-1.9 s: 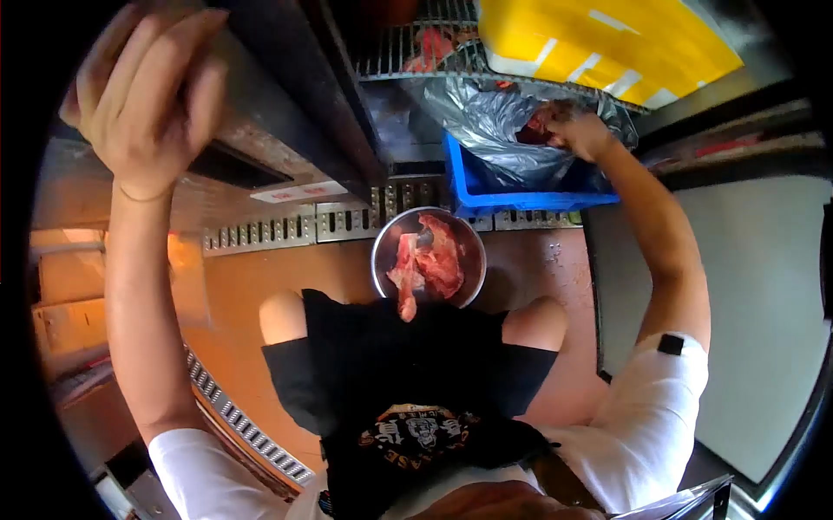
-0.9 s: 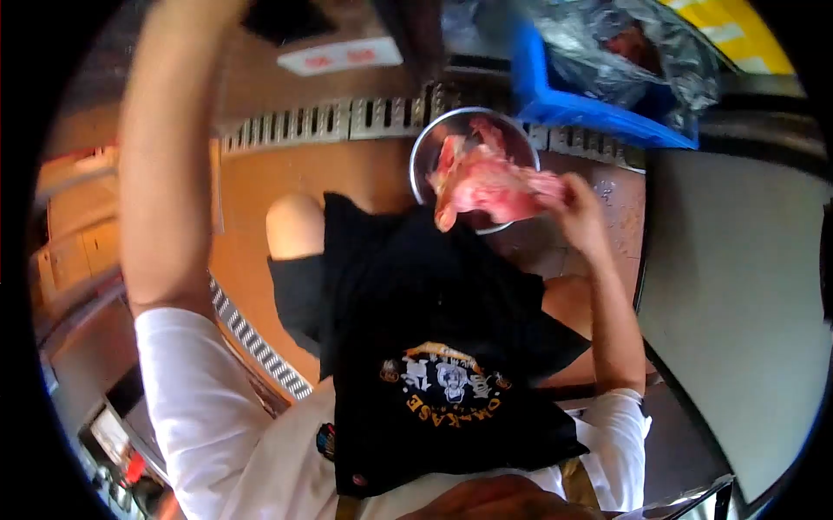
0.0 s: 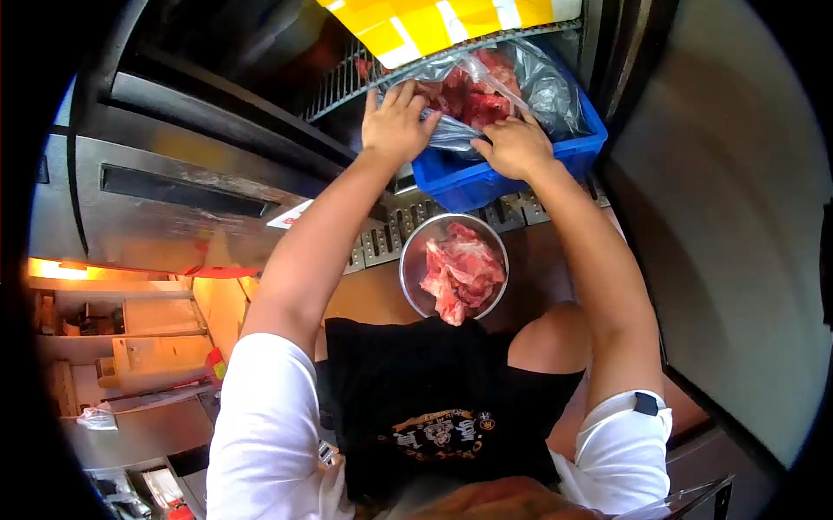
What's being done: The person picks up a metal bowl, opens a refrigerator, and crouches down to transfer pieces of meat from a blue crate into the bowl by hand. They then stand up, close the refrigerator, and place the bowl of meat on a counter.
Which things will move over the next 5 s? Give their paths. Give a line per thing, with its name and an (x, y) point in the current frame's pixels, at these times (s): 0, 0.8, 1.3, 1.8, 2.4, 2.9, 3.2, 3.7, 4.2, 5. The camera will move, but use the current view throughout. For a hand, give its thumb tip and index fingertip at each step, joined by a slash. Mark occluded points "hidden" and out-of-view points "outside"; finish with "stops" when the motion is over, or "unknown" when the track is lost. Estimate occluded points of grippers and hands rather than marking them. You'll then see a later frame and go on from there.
blue plastic crate: (508, 140) (470, 145) (471, 143) (467, 146) (457, 141) stops
gray plastic bag: (495, 101) (444, 120) (443, 121) (454, 121) (462, 120) (454, 119) (453, 119) (464, 119) (463, 116) (476, 113)
left hand: (440, 111)/(424, 91) (402, 156)/(380, 138) (413, 173)/(408, 163) (421, 168)/(414, 164) (420, 166)/(412, 140) (374, 110)/(344, 103) (386, 85)/(365, 74) (390, 83)/(367, 73) (396, 75)/(361, 65) (402, 75)/(379, 62)
right hand: (476, 139)/(491, 133) (444, 163)/(459, 162) (452, 173)/(461, 175) (480, 122)/(473, 118) (403, 104)/(418, 96) (412, 84)/(412, 71) (413, 75)/(416, 70) (442, 71)/(443, 74) (459, 49)/(450, 40) (439, 80)/(437, 80)

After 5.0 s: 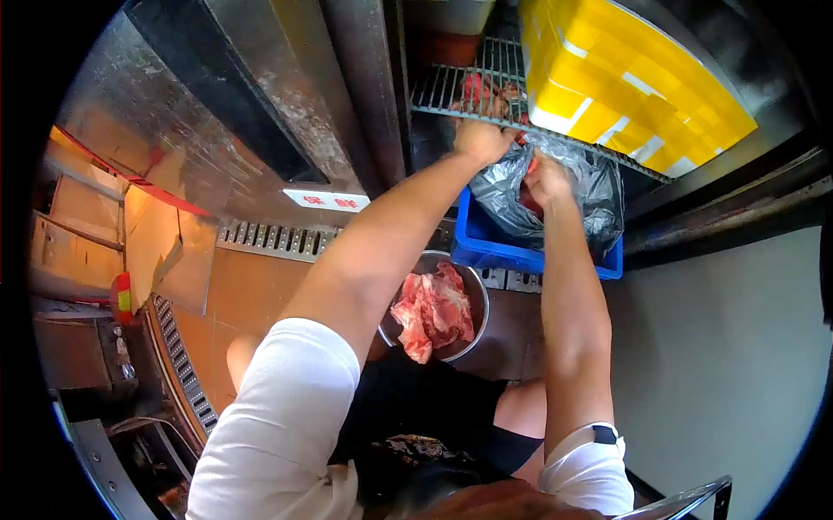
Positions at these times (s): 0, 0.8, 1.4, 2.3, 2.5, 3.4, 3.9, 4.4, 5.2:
blue plastic crate: (540, 214) (540, 214) (540, 214) (540, 214) (540, 214) (559, 227) (566, 257) (567, 259) (562, 238)
gray plastic bag: (547, 192) (551, 192) (552, 194) (564, 197) (555, 189) (557, 194) (574, 232) (580, 236) (565, 222)
large fatty meat chunk: hidden hidden hidden (492, 113) (492, 113) (488, 131) (513, 165) (520, 180) (523, 150)
left hand: (516, 123)/(500, 93) (532, 180)/(523, 131) (524, 153)/(514, 125) (514, 144)/(492, 120) (456, 113)/(465, 122) (473, 130)/(469, 114) (484, 181)/(467, 163) (533, 220)/(500, 172) (513, 313)/(514, 285)
right hand: (532, 143)/(530, 142) (536, 159)/(530, 160) (547, 130)/(536, 129) (567, 141)/(556, 138) (566, 146)/(559, 143) (538, 281)/(556, 250) (544, 335)/(553, 321) (538, 338)/(546, 324) (548, 194)/(569, 162)

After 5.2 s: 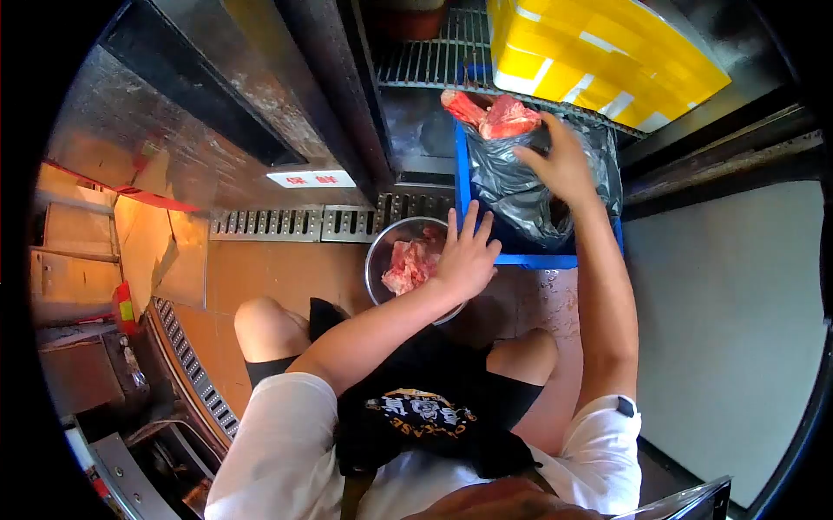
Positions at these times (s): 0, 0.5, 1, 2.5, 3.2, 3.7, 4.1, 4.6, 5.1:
left hand: (495, 269)/(493, 242) (490, 247)/(480, 221) (528, 152)/(536, 136) (482, 136)/(477, 135) (478, 140)/(476, 133) (483, 141)/(479, 141) (484, 134)/(484, 140) (481, 127)/(487, 132) (496, 164)/(499, 150)
right hand: (517, 152)/(537, 121) (545, 179)/(554, 162) (542, 157)/(549, 139) (483, 142)/(495, 134) (485, 132)/(499, 124) (492, 149)/(501, 137) (498, 144)/(501, 137) (495, 144)/(496, 142) (519, 161)/(522, 144)

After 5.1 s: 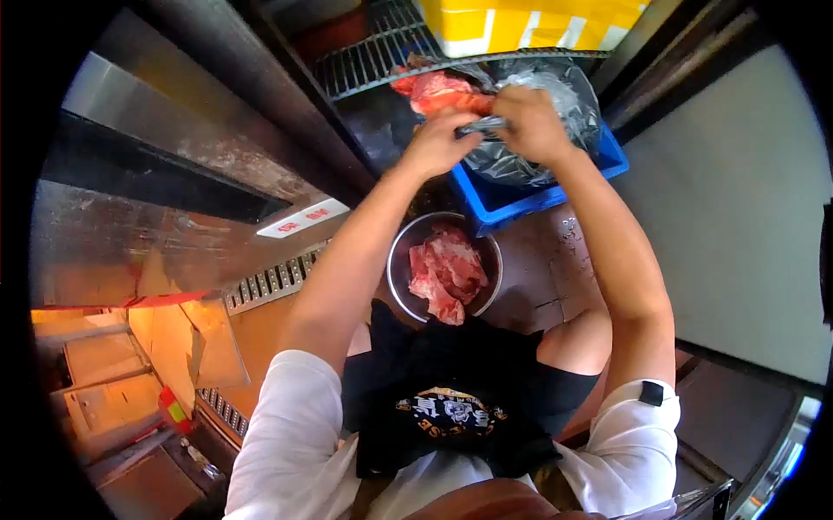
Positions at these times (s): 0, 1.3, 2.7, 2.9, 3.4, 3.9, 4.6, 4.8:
blue plastic crate: (531, 159) (531, 159) (531, 159) (531, 159) (531, 159) (511, 150) (520, 146) (525, 140)
large fatty meat chunk: (442, 94) (442, 94) (442, 94) (442, 94) (442, 94) (442, 94) (431, 111) (435, 116)
left hand: (477, 135)/(475, 119) (522, 103)/(492, 95) (512, 131)/(512, 125) (508, 126)/(509, 120) (511, 130)/(507, 128) (523, 177)/(500, 137) (518, 203)/(521, 171) (528, 208)/(526, 185)
right hand: (499, 122)/(495, 104) (526, 111)/(521, 109) (536, 128)/(537, 116) (540, 121)/(545, 118) (525, 142)/(529, 126) (542, 134)/(552, 134) (406, 99)/(413, 91) (396, 114)/(404, 84)

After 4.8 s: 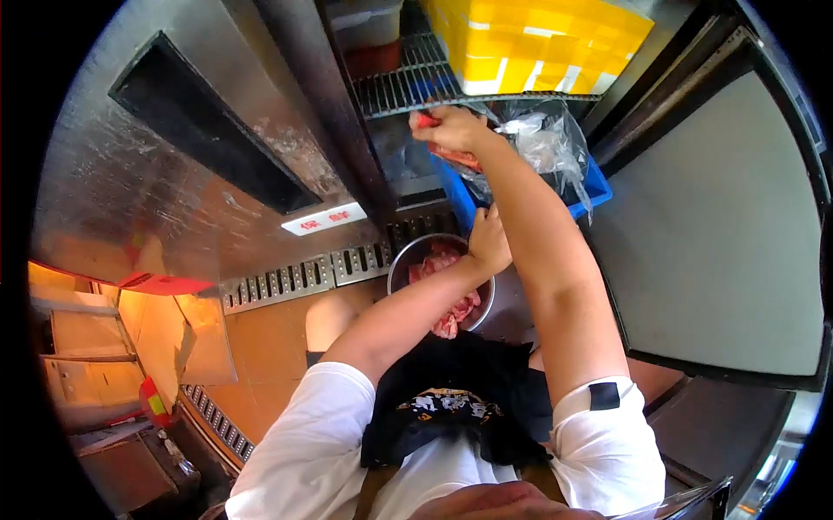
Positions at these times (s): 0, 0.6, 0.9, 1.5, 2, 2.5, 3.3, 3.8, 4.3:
blue plastic crate: (523, 172) (513, 169) (510, 166) (510, 166) (503, 170) (512, 170) (508, 161) stops
gray plastic bag: (540, 149) (540, 149) (540, 149) (540, 149) (540, 149) (540, 149) (540, 149) (514, 150) (509, 146)
large fatty meat chunk: (450, 143) (465, 142) (475, 138) (525, 134) (500, 147) (525, 167) (542, 146) (531, 147) (520, 160)
left hand: (523, 227)/(522, 208) (518, 232)/(520, 215) (517, 225)/(516, 214) (514, 225)/(508, 220) (516, 225)/(509, 216) (514, 225)/(508, 222) (508, 212)/(504, 208) (469, 158)/(477, 130) (462, 157)/(465, 136)
right hand: (419, 137)/(427, 113) (448, 168)/(437, 155) (464, 178)/(461, 172) (552, 140)/(547, 126) (513, 154)/(520, 150) (544, 192)/(540, 155) (553, 166)/(558, 139) (548, 171)/(551, 153) (565, 159)/(565, 143)

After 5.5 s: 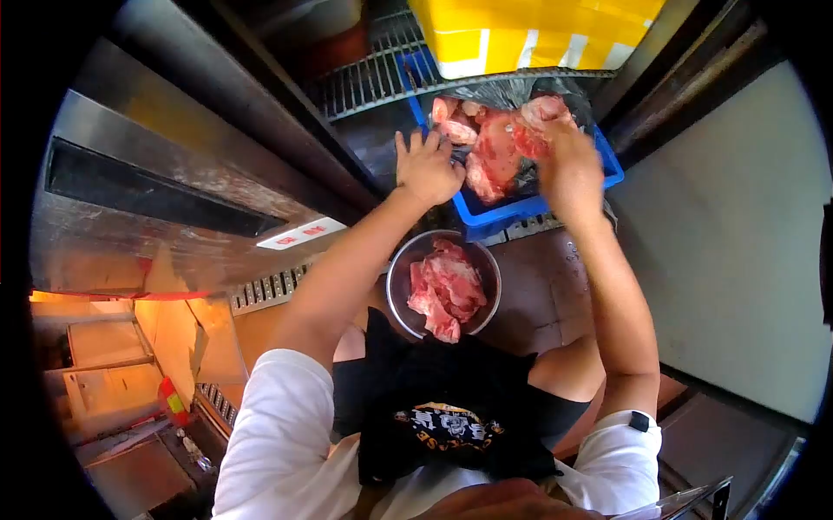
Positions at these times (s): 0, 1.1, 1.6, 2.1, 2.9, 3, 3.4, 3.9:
gray plastic bag: (518, 133) (453, 141) (483, 132) (506, 139) (517, 132) (511, 141) (540, 130) (508, 120)
large fatty meat chunk: (544, 126) (584, 150) (584, 150) (584, 150) (584, 150) (557, 160) (564, 148) (574, 136)
left hand: (456, 162)/(445, 138) (450, 162)/(440, 142) (451, 158)/(449, 140) (449, 158)/(436, 137) (524, 121)/(517, 109) (523, 128)/(511, 113) (520, 140)/(519, 121) (492, 119)/(491, 110)
right hand: (540, 153)/(540, 128) (460, 133)/(466, 120) (492, 106)/(502, 84) (492, 116)/(504, 101) (545, 120)/(543, 99) (564, 116)/(565, 101) (560, 177)/(563, 154) (575, 139)/(594, 117)

